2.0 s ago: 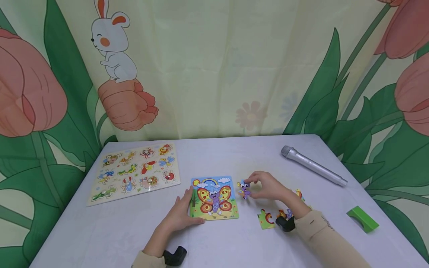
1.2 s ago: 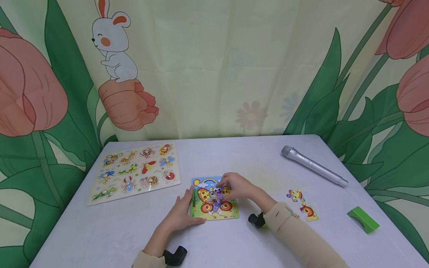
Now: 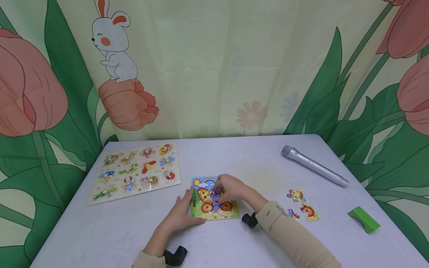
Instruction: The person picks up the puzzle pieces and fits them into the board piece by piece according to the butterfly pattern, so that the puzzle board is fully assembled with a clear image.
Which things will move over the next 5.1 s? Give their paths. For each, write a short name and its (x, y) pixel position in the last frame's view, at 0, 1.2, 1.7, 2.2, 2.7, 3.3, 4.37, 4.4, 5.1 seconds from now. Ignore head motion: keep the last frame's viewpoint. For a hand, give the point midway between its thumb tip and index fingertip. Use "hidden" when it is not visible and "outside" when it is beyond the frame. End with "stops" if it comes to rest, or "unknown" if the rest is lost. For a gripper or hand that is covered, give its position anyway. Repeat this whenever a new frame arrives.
yellow upper wing puzzle piece: (296, 196) (296, 196) (296, 196) (296, 196) (296, 196) (295, 195) (293, 193) (292, 193) (264, 187)
right hand: (216, 198) (218, 196) (232, 188) (252, 184) (278, 183) (298, 192) (300, 196) (300, 195) (271, 190)

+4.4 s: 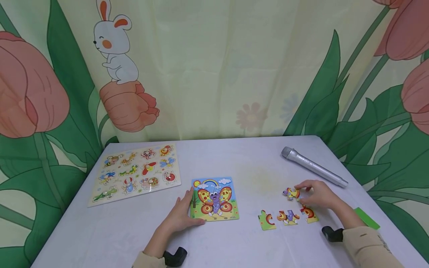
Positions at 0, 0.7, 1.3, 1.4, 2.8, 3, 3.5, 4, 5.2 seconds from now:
yellow upper wing puzzle piece: (292, 194) (264, 188) (233, 191) (230, 192) (226, 195) stops
right hand: (299, 196) (271, 191) (241, 194) (239, 195) (231, 200) (230, 198) (238, 196) (256, 207) (269, 221)

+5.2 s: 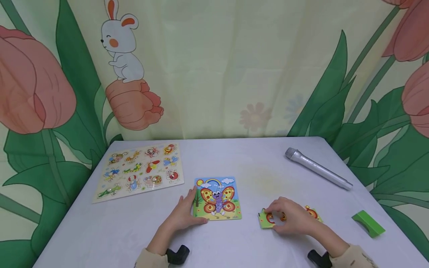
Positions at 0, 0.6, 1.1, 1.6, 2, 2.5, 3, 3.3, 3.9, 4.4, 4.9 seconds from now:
green corner puzzle piece: (267, 219) (244, 211) (222, 208) (206, 209) stops
right hand: (272, 222) (248, 214) (226, 210) (210, 211) (207, 211) (206, 212) (206, 211) (213, 207) (244, 205) (277, 206) (292, 213)

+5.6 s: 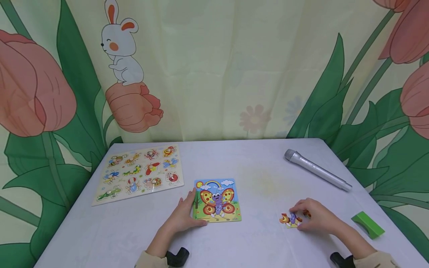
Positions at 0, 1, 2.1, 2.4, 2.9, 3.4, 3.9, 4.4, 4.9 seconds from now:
butterfly lower body puzzle piece: (291, 220) (273, 213) (221, 209) (216, 210) stops
right hand: (295, 222) (278, 215) (228, 212) (223, 212) (222, 214) (222, 215) (221, 215) (220, 215) (226, 212)

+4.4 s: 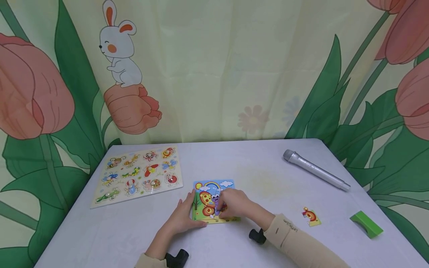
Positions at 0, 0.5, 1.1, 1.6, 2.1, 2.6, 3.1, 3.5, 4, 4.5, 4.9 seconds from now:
orange wing corner puzzle piece: (310, 217) (310, 217) (310, 217) (310, 217) (311, 217) (311, 218) (298, 211) (282, 206) (255, 203) (235, 207) (229, 211)
right hand: (220, 216) (225, 213) (257, 207) (291, 207) (313, 219) (315, 220) (302, 214) (285, 209) (258, 206) (238, 210) (231, 213)

